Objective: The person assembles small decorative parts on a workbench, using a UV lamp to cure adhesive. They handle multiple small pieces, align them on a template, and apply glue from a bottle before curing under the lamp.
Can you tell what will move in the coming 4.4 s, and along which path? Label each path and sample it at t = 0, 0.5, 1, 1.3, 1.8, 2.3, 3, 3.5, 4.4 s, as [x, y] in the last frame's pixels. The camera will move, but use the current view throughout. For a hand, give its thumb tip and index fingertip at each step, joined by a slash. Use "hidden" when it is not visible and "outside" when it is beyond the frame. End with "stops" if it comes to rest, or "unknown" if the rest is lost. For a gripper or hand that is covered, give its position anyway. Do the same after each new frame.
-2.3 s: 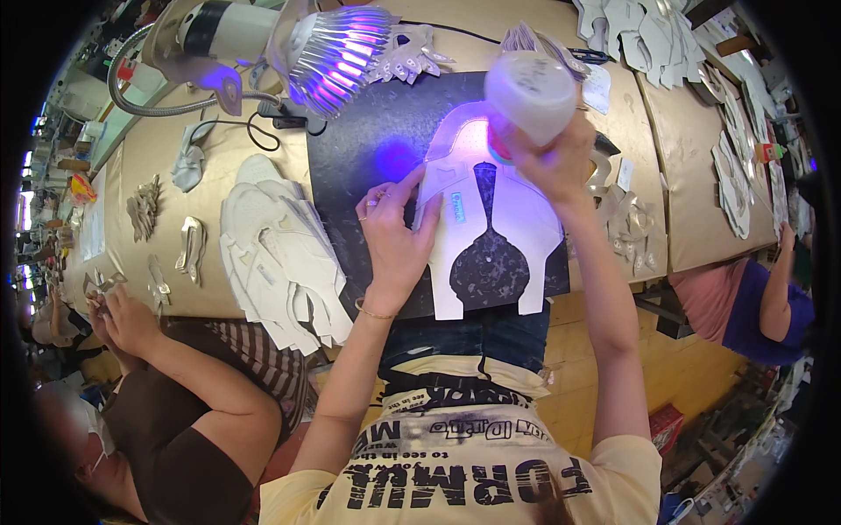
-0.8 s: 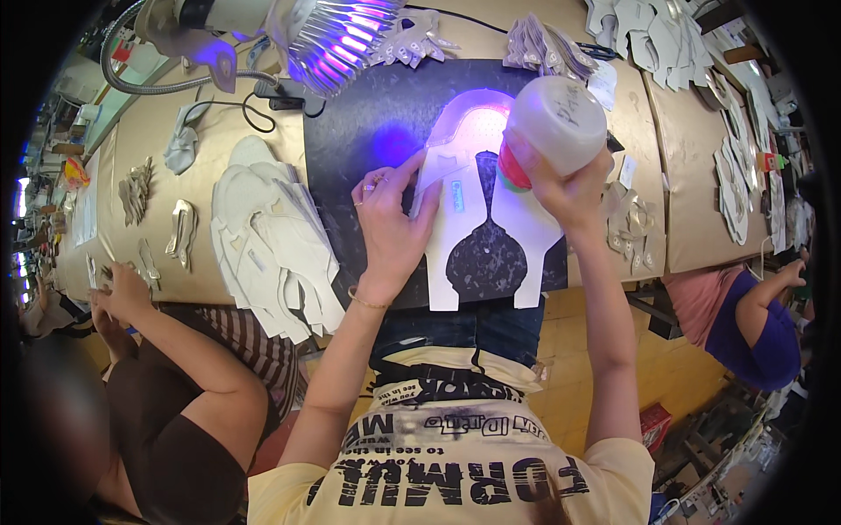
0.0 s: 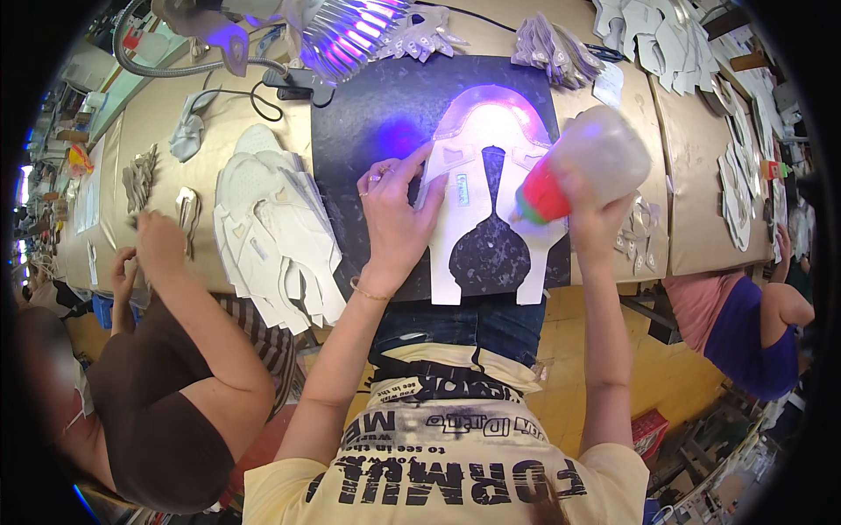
glue bottle with red cap: [585, 165] [563, 158] [578, 108] [561, 113] [595, 108] [588, 131] [667, 142] [671, 148] [671, 148]
beige U-shaped eyelet trim: hidden hidden hidden hidden hidden hidden [585, 172] [612, 143] [472, 215]
left hand: [442, 181]/[429, 146] [442, 182]/[429, 147] [441, 181]/[429, 147] [441, 182]/[428, 148] [438, 184]/[427, 148] [434, 189]/[422, 153] [422, 194]/[410, 158] [408, 203]/[390, 170] [453, 209]/[463, 200]
right hand: [552, 160]/[571, 135] [519, 165]/[544, 136] [538, 105]/[568, 87] [520, 120]/[549, 98] [560, 108]/[581, 90] [578, 108]/[591, 98] [652, 147]/[670, 142] [621, 143]/[619, 143] [513, 167]/[522, 162]

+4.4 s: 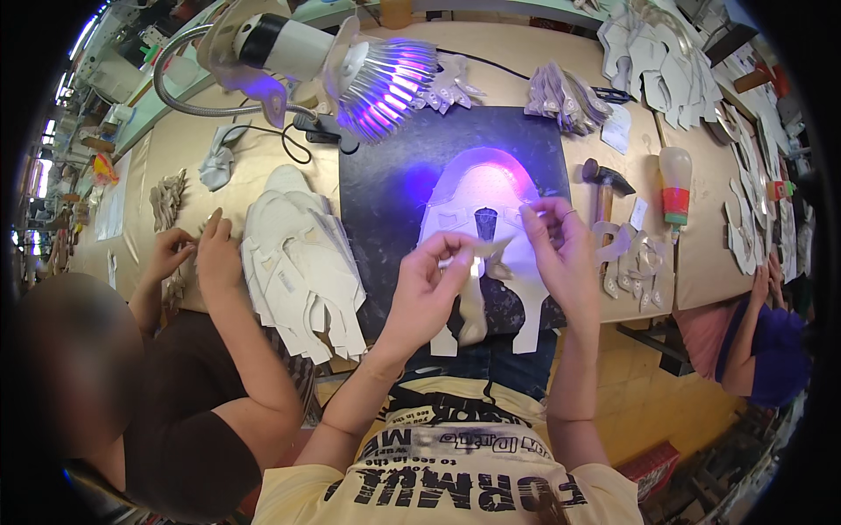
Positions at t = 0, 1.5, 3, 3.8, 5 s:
white shoe upper: [486, 236] [489, 267] [485, 258] [486, 264] [473, 282]
beige U-shaped eyelet trim: [486, 260] [490, 285] [490, 275] [486, 273] [483, 288]
left hand: [469, 257]/[479, 247] [476, 274]/[469, 269] [474, 256]/[466, 257] [479, 260]/[467, 256] [468, 308]/[480, 284]
right hand: [525, 215]/[533, 210] [512, 266]/[512, 259] [503, 246]/[511, 248] [512, 263]/[497, 243] [514, 301]/[494, 267]

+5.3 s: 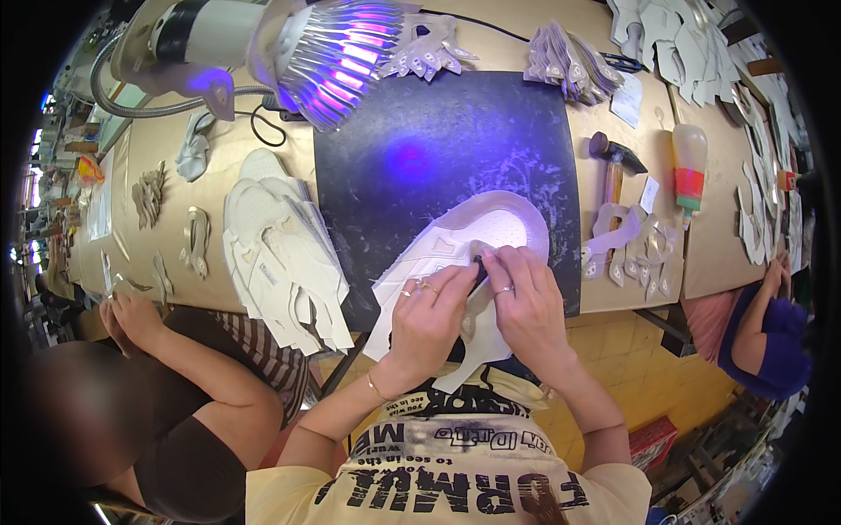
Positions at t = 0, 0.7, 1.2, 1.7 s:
right hand: [498, 287]/[485, 249] [496, 282]/[481, 243] [497, 282]/[480, 243] [495, 266]/[480, 228]

